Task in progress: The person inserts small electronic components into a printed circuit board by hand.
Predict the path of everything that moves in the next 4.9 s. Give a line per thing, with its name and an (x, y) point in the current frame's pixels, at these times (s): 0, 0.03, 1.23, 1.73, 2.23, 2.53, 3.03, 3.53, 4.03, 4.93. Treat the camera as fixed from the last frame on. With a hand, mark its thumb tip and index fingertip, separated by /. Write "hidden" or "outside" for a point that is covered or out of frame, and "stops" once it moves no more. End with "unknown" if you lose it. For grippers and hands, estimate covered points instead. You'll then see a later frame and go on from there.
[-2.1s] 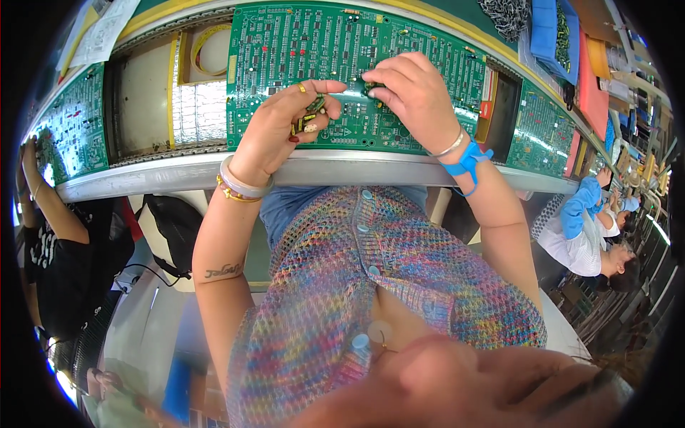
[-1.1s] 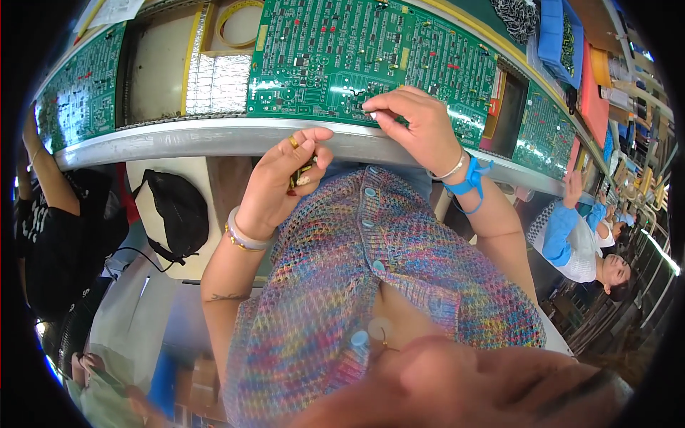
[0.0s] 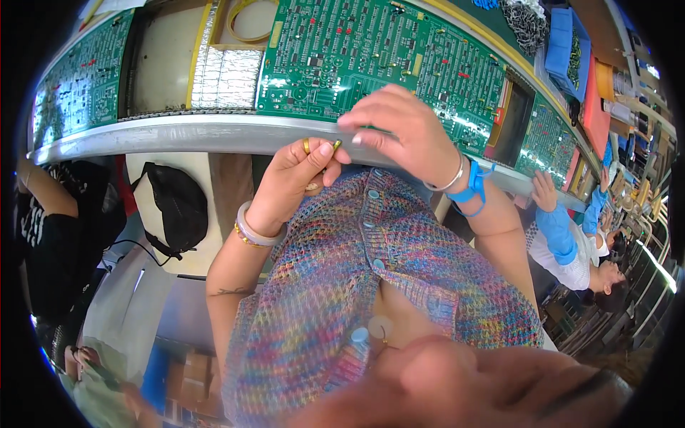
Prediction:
green circuit board: (81, 83) (81, 83) (81, 83) (81, 83) (127, 61) (208, 42) (234, 44) stops
green circuit board: (460, 88) (460, 88) (478, 84) (489, 80) (484, 86) stops
bunch of small green-gold capacitors: (317, 177) (317, 176) hidden hidden hidden hidden (253, 108) (262, 136) (264, 180) (261, 194)
small green-gold capacitor: (336, 146) (338, 145) outside hidden hidden hidden hidden hidden hidden hidden
small green-gold capacitor: hidden hidden hidden hidden hidden hidden (290, 124) (260, 148) (257, 85) (253, 93)
left hand: (328, 144)/(346, 157) (329, 144)/(347, 159) (272, 128)/(280, 91) (257, 121)/(265, 82) (118, 118)/(122, 98) (191, 116)/(199, 77) (211, 87)/(247, 54) (235, 131)/(256, 104) (246, 169)/(262, 158) (250, 169)/(254, 143)
right hand: (361, 134)/(355, 123) (356, 143)/(350, 130) outside outside (338, 134)/(326, 126) (328, 149)/(319, 142) (284, 136)/(277, 120) (281, 154)/(263, 147) (268, 88)/(261, 81) (267, 102)/(258, 94)

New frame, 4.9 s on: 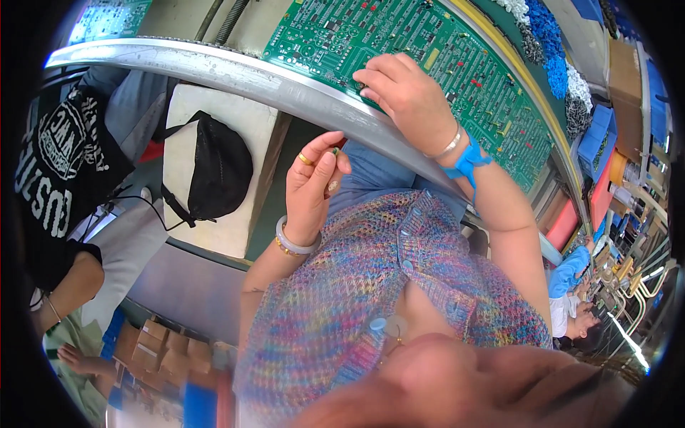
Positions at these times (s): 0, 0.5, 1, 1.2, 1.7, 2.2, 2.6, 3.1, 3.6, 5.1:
green circuit board: (112, 18) (112, 18) (112, 18) (112, 18) (112, 18) (112, 18) (112, 18) (112, 18) (112, 18) outside
bunch of small green-gold capacitors: (332, 180) (369, 146) hidden hidden hidden (312, 45) hidden hidden hidden hidden
small green-gold capacitor: (335, 152) (398, 123) (415, 64) (413, 65) hidden hidden hidden hidden hidden hidden
small green-gold capacitor: hidden hidden hidden (357, 65) (361, 67) outside outside outside hidden hidden
left hand: (330, 153)/(339, 130) (371, 119)/(384, 103) (352, 63)/(359, 54) (354, 68)/(357, 61) (362, 77)/(357, 72) (307, 30)/(323, 17) (326, 32)/(336, 32) (335, 49)/(343, 41) (340, 47)/(337, 40) (271, 33)/(248, 49)
right hand: (368, 99)/(364, 89) (405, 130)/(406, 119) (421, 71)/(421, 62) (417, 72)/(419, 63) (406, 73)/(406, 59) outside outside outside outside (382, 104)/(374, 96)

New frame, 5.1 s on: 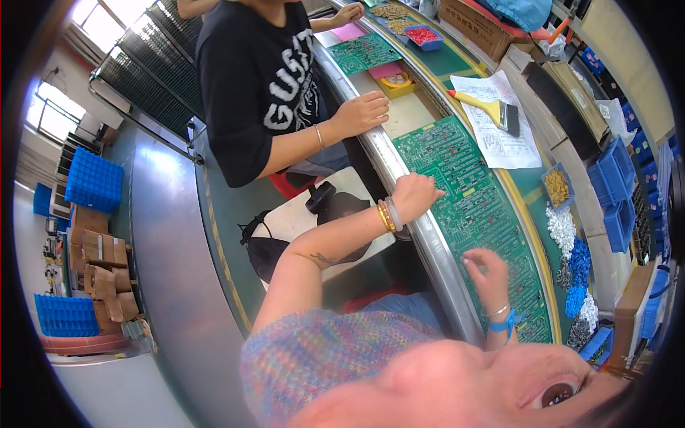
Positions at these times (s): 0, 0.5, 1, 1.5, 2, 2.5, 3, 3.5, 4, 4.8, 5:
small green-gold capacitor: hidden hidden (439, 199) (425, 185) (424, 183) hidden hidden hidden hidden hidden hidden
small green-gold capacitor: hidden hidden hidden hidden hidden (398, 245) (425, 246) (463, 193) (459, 192) hidden hidden
left hand: (442, 195)/(426, 192) (377, 217)/(382, 208) (372, 252)/(382, 253) (383, 272)/(390, 268) (385, 273)/(392, 269) (395, 245)/(402, 242) (418, 247)/(423, 245) (426, 210)/(433, 201) (432, 209)/(439, 200) (410, 204)/(416, 208) (411, 223)/(419, 218)
right hand: (469, 264)/(469, 257) (459, 260)/(459, 252) (443, 202)/(445, 196) (428, 188)/(428, 185) (427, 187)/(428, 184) (423, 209)/(422, 202) (431, 251)/(433, 242) (465, 198)/(467, 194) (463, 196)/(464, 193) (422, 222)/(420, 212) (418, 230)/(416, 223)

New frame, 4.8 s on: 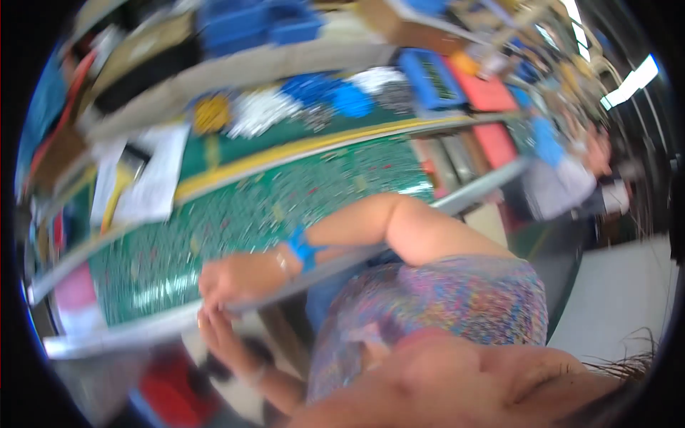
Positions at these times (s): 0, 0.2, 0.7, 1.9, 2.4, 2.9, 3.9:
left hand: (211, 307)/(215, 298) (232, 304)/(228, 291) (254, 305)/(226, 280) (182, 295)/(160, 286) (180, 298)/(158, 287) (166, 302)/(152, 293) (577, 412)/(596, 397)
right hand: (228, 312)/(218, 312) (237, 313)/(230, 313) (260, 314)/(251, 304) (142, 218)/(140, 215) (141, 223)/(139, 219) (170, 289)/(168, 283) (434, 276)/(427, 272)

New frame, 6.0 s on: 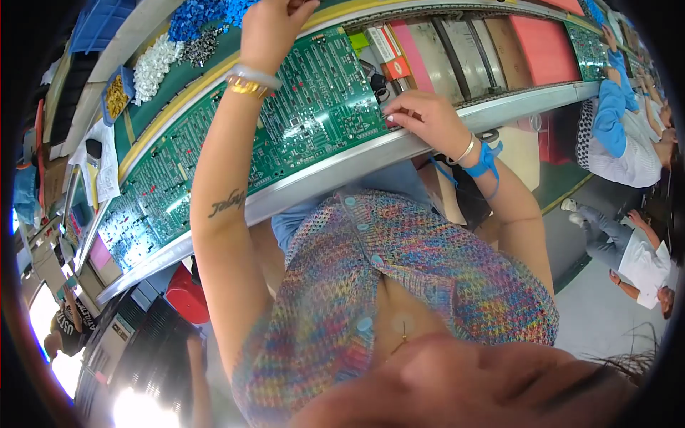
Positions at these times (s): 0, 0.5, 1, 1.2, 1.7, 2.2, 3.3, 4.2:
left hand: (314, 5)/(309, 0) (291, 136)/(291, 129) (294, 146)/(296, 138) (278, 166)/(281, 156) (258, 186)/(256, 179) (267, 179)/(267, 174) (267, 178)/(268, 171) (293, 42)/(285, 40)
right hand: (394, 116)/(390, 109) (389, 122)/(386, 118) (381, 94)/(371, 83) (337, 15)/(340, 10) outside outside outside (347, 96)/(343, 86)

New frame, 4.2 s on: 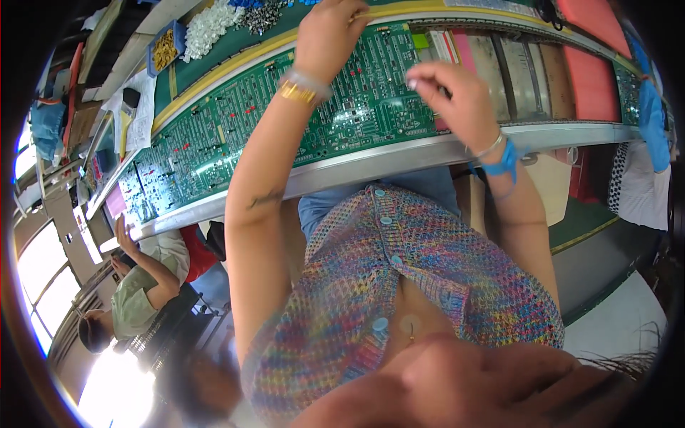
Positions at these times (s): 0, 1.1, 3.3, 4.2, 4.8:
left hand: (367, 21)/(359, 18) (235, 177)/(233, 169) (200, 189)/(198, 184) (201, 185)/(198, 175) (198, 197)/(187, 186)
right hand: (419, 85)/(417, 74) (274, 148)/(272, 145) unknown

